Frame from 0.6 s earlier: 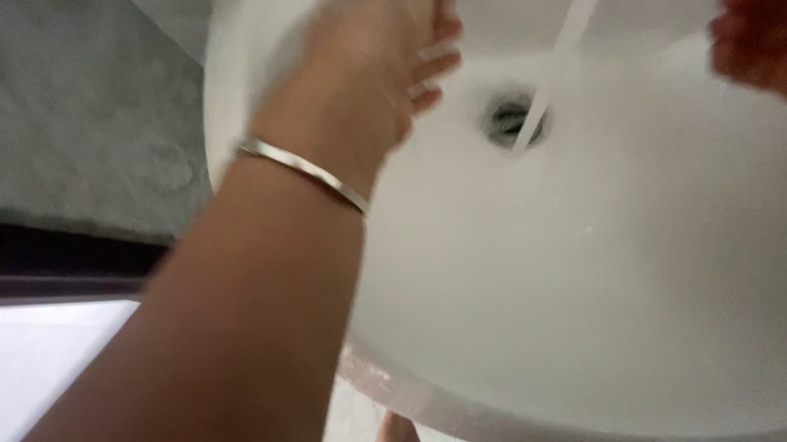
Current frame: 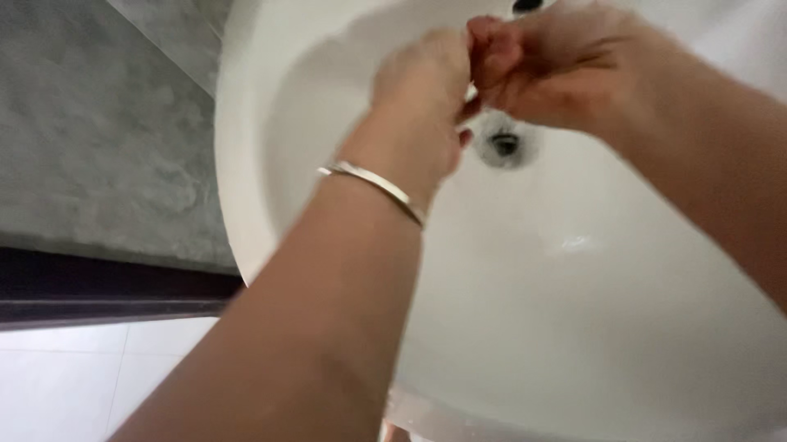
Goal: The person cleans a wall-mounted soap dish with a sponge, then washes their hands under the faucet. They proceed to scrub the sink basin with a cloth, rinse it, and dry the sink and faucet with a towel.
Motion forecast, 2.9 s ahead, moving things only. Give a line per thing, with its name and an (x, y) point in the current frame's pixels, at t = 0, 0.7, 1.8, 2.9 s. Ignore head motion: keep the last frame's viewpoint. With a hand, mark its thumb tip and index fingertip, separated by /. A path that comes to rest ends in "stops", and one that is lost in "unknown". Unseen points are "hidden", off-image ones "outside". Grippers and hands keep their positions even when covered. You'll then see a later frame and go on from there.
left hand: (458, 27)/(468, 51) (430, 64)/(437, 46) (454, 139)/(433, 150) (628, 28)/(581, 120)
right hand: (498, 25)/(488, 30) (425, 15)/(428, 16) outside (596, 169)/(595, 124)

